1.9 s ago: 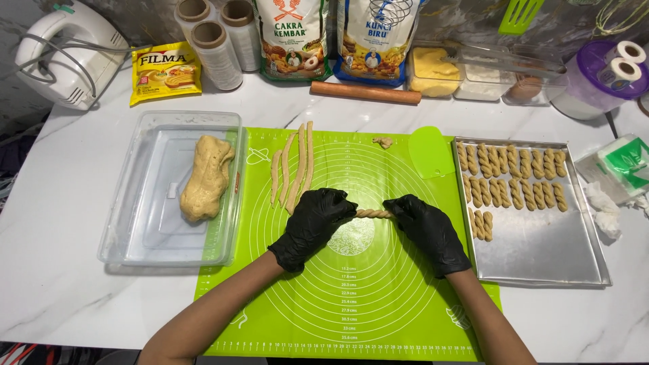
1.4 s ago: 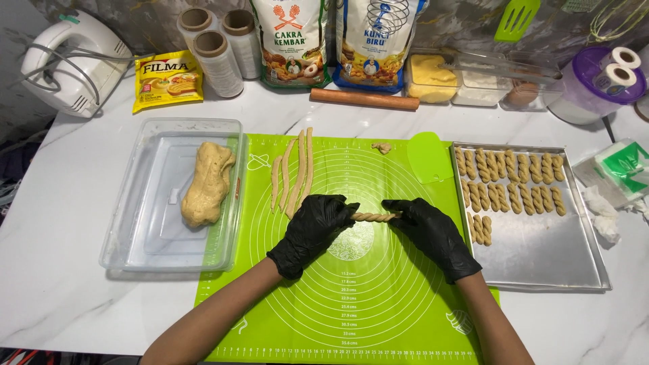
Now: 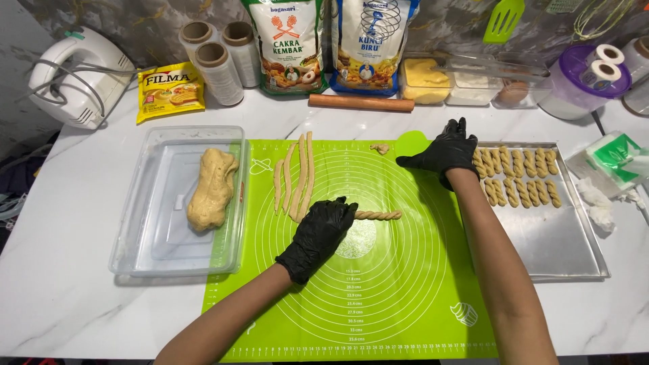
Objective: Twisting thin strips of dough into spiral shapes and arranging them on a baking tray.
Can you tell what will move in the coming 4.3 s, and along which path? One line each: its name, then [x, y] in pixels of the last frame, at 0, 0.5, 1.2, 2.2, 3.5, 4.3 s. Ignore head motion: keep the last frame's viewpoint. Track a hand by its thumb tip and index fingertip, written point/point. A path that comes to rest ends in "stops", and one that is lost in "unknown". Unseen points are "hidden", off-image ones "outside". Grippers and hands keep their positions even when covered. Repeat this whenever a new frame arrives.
green plastic dough scraper: [413, 147] [412, 154] [411, 150] [410, 156] [430, 155] [379, 194]
twisted dough piece: [387, 215] [390, 215] [390, 215] [390, 215] [390, 215] [371, 216]
left hand: [351, 217]/[352, 213] [366, 193]/[369, 180] [406, 154]/[402, 157] [398, 158]/[389, 156] [406, 177]/[397, 178] [347, 225]/[349, 210]
right hand: [398, 165]/[444, 128] [404, 174]/[433, 148] [414, 183]/[432, 160] [411, 177]/[429, 158] [413, 168]/[422, 151] [379, 205]/[389, 175]

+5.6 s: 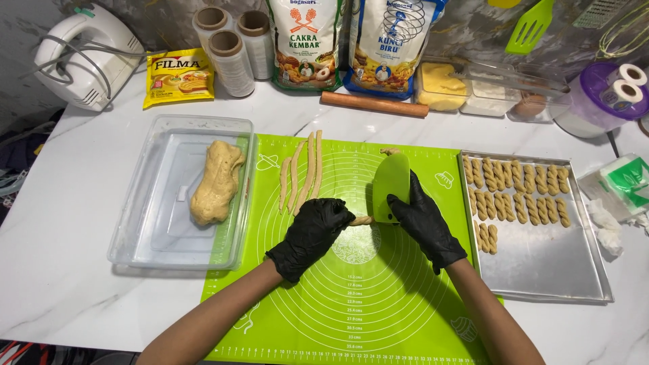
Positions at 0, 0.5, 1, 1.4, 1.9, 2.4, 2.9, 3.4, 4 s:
green plastic dough scraper: [390, 188] [394, 185] [370, 197] [361, 186] [411, 175] [427, 183] stops
twisted dough piece: hidden [392, 222] [392, 222] [392, 222] [392, 222] [392, 222] [392, 222] [393, 222] [445, 219]
left hand: [353, 225]/[358, 212] [350, 224]/[351, 212] [352, 225]/[347, 215] [353, 220]/[345, 213] [346, 218]/[342, 215] [374, 189]/[374, 174] [406, 156]/[399, 152] [397, 220]/[390, 217] [446, 207]/[434, 209]
right hand: [381, 198]/[399, 167] [383, 196]/[402, 166] [356, 211]/[378, 177] [357, 199]/[370, 168] [417, 177]/[434, 146] [467, 202]/[478, 174] [472, 200]/[477, 177] [410, 234]/[400, 213] [452, 228]/[457, 224]

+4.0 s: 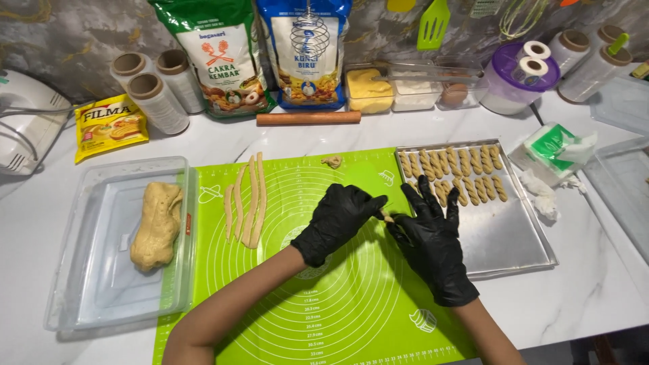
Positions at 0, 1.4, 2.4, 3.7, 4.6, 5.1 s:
twisted dough piece: [387, 218] [449, 227] stops
twisted dough piece: [313, 233] [313, 233] [312, 231] [463, 224] [457, 227] [457, 227]
left hand: [383, 206]/[375, 210] [455, 201]/[448, 206] [312, 236]/[307, 233] [467, 209]/[463, 209] [366, 178]/[364, 157] [295, 166]/[271, 148]
right hand: [389, 227]/[394, 221] [462, 239]/[462, 228] [317, 227]/[311, 206] [462, 238]/[468, 233] [390, 230]/[395, 211] [289, 244]/[300, 236]

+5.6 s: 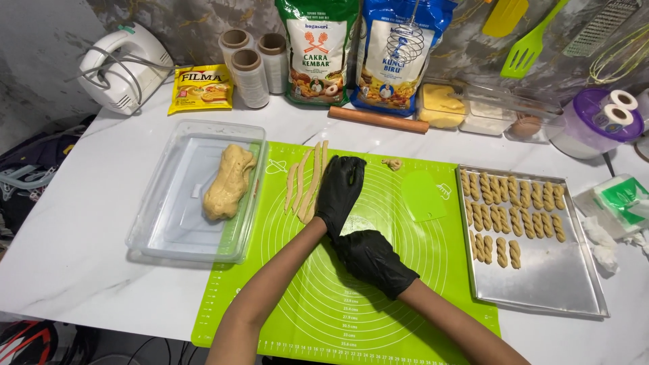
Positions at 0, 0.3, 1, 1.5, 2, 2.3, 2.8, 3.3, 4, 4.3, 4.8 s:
long thin dough strip: [321, 179] [321, 179] [321, 179] [321, 179] [321, 179] [320, 188] [317, 197] [322, 199] [354, 255] [363, 255] [371, 252]
left hand: [366, 166]/[357, 152] [334, 178]/[331, 167] [388, 280]/[403, 275] [346, 182]/[343, 183] [330, 144]/[321, 140] [331, 146]/[325, 144] [346, 168]/[337, 162] [332, 166]/[326, 159] [315, 239]/[318, 231] [312, 250]/[314, 229] [328, 260]/[339, 239]
right hand: [332, 256]/[345, 244] [371, 200]/[381, 173] [364, 186]/[368, 161] [417, 201]/[413, 180] [400, 219]/[388, 200] [402, 218]/[389, 199] [363, 227]/[368, 194] [320, 209]/[318, 198] [394, 259]/[391, 254] [406, 258]/[396, 241] [423, 252]/[415, 232]

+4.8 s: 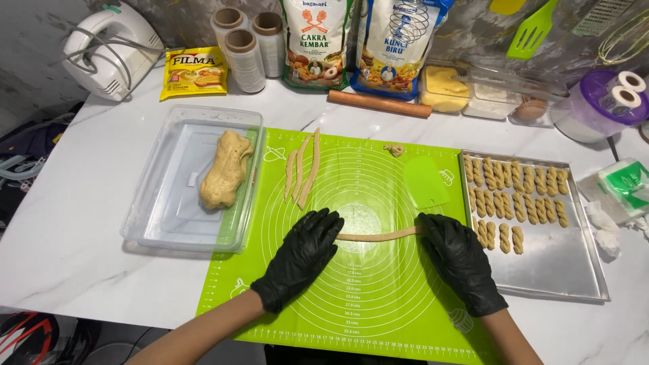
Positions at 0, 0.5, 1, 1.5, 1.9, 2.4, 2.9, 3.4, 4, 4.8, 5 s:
long thin dough strip: [376, 237] [378, 231] [374, 229] [375, 232] [373, 246] [375, 245] [372, 248] stops
left hand: [332, 246]/[344, 225] [338, 255]/[341, 224] [367, 254]/[354, 202] [371, 277]/[359, 221] [374, 297]/[371, 240] [371, 286]/[372, 235] [381, 300]/[384, 243] [378, 291]/[374, 232] [370, 288]/[377, 235] [375, 286]/[373, 231] [363, 286]/[367, 235]
right hand: [428, 237]/[420, 217] [422, 247]/[423, 219] [386, 241]/[392, 203] [392, 260]/[404, 218] [387, 287]/[394, 239] [386, 277]/[395, 231] [372, 291]/[385, 243] [372, 281]/[384, 236] [362, 285]/[378, 236] [363, 278]/[379, 232] [369, 281]/[377, 238]

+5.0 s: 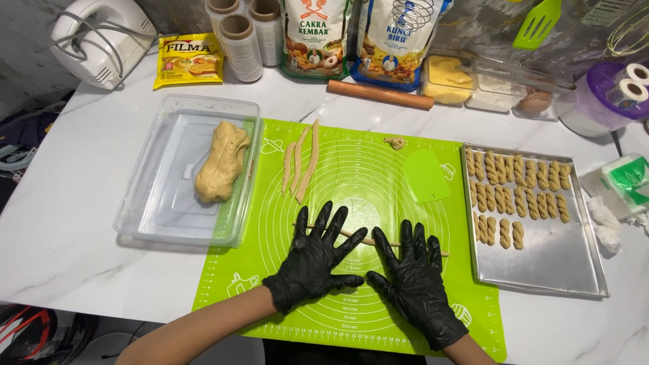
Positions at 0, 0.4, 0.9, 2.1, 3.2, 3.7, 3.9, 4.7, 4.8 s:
long thin dough strip: [370, 241] [369, 239] [368, 242] [369, 244] [400, 210] [399, 208] [400, 212] [394, 202] [392, 198]
left hand: [362, 280]/[367, 229] [370, 281]/[372, 226] [367, 286]/[370, 231] [331, 255]/[331, 211] [343, 154]/[351, 154] [345, 155]/[347, 150] [338, 152]/[345, 148] [375, 168]/[373, 168] [382, 177]/[377, 174]
right hand: [369, 274]/[376, 232] [364, 274]/[375, 229] [359, 284]/[372, 236] [416, 271]/[428, 232] [445, 295]/[460, 263] [421, 303]/[436, 265] [457, 294]/[453, 263] [412, 236]/[411, 227] [407, 213]/[407, 205]

